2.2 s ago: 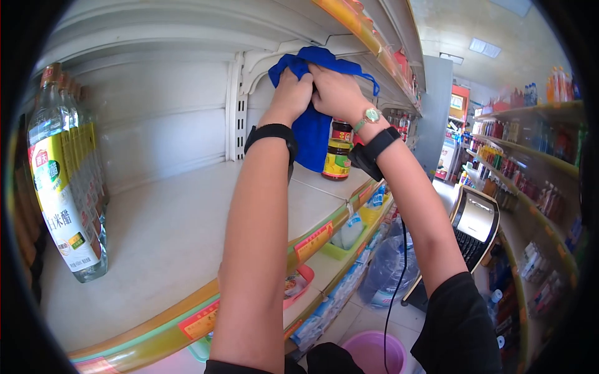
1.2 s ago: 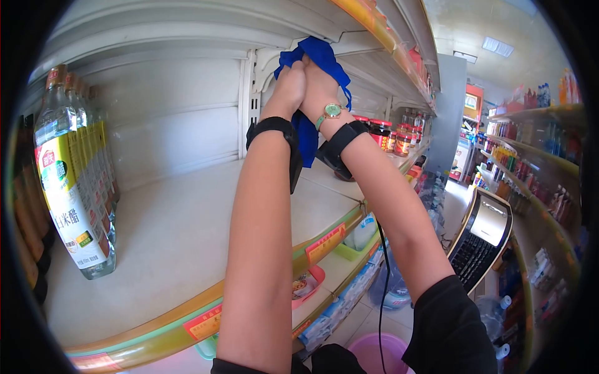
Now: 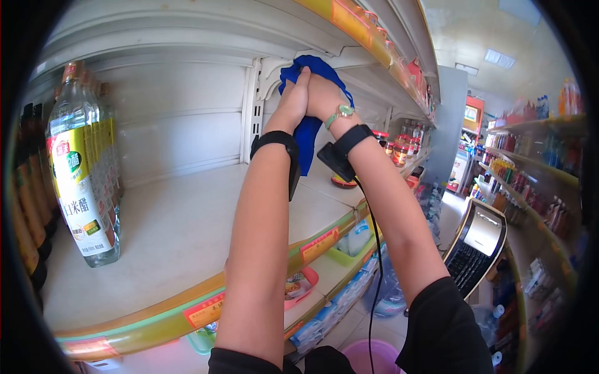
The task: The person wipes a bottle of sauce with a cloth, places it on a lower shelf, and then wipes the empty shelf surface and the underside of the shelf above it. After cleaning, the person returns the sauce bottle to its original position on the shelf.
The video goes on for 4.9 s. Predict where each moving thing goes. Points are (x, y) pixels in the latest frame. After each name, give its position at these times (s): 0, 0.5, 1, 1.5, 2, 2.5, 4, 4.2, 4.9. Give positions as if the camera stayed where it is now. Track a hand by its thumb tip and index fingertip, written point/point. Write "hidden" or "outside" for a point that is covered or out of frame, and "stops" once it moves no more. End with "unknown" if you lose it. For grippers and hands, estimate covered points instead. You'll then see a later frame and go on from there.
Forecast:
blue cloth: (312, 84) (320, 86) (328, 86) (304, 78) (328, 86) (334, 93) (327, 136) (332, 116) (322, 61)
left hand: (307, 67)/(301, 74) (315, 67)/(300, 75) (327, 71)/(313, 68) (293, 67)/(298, 74) (334, 83)/(316, 73) (334, 80)/(311, 70) (328, 117)/(322, 122) (324, 103)/(306, 94) (309, 59)/(301, 53)
right hand: (296, 93)/(302, 90) (298, 96)/(306, 90) (311, 91)/(314, 84) (289, 83)/(291, 85) (312, 101)/(315, 84) (340, 108)/(349, 79) (350, 108)/(372, 111) (350, 98)/(364, 117) (335, 65)/(339, 57)

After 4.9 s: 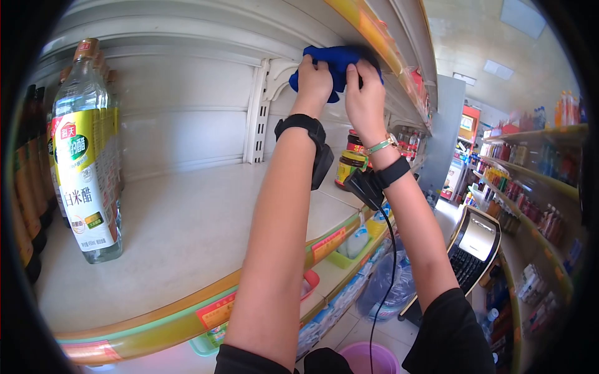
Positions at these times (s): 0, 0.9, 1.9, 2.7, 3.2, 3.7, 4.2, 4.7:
blue cloth: (335, 65) (314, 47) (213, 8) (328, 59) (294, 42) (195, 6) (187, 5) (311, 37)
left hand: (322, 62)/(313, 57) (286, 48)/(298, 44) outside (320, 56)/(321, 51) (277, 41)/(279, 34) (167, 24)/(175, 19) (166, 21)/(185, 15) (285, 37)/(294, 40)
right hand: (349, 70)/(354, 63) (318, 80)/(317, 36) (258, 47)/(248, 7) (337, 79)/(341, 57) (308, 67)/(315, 44) (214, 37)/(221, 19) (198, 26)/(210, 7) (312, 64)/(316, 52)

